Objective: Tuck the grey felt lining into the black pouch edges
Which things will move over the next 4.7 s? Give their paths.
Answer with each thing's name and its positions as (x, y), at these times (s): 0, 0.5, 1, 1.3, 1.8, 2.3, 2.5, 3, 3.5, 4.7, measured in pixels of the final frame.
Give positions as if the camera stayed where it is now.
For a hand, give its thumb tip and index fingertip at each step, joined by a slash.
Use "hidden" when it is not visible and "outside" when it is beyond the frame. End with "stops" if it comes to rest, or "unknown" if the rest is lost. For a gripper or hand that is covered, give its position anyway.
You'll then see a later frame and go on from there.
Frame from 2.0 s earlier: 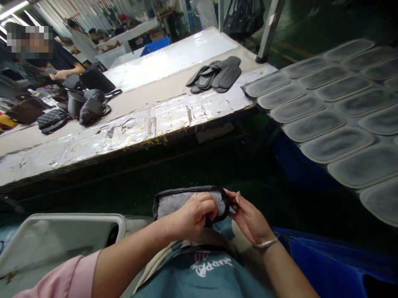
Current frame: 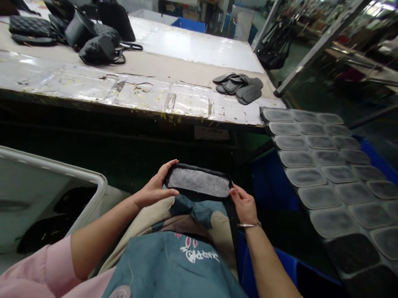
left hand: (180, 193)/(177, 162) (180, 194)/(177, 162) (173, 182)/(173, 159) (169, 174)/(172, 161) (170, 175)/(172, 163) (170, 172)/(174, 164) stops
right hand: (233, 191)/(228, 183) (224, 197)/(232, 181) (245, 172)/(228, 170) (226, 168)/(211, 172) (221, 175)/(210, 175) (228, 175)/(217, 170) (225, 177)/(218, 170) (216, 171)/(207, 173) unknown

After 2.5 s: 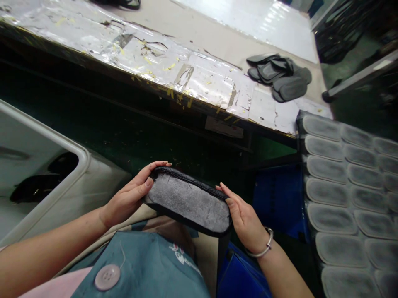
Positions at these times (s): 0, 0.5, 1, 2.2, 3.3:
left hand: (153, 177)/(165, 164) (153, 176)/(165, 164) (153, 174)/(166, 164) (154, 175)/(165, 163) (151, 169)/(164, 161)
right hand: (228, 201)/(221, 185) (219, 188)/(206, 185) unknown

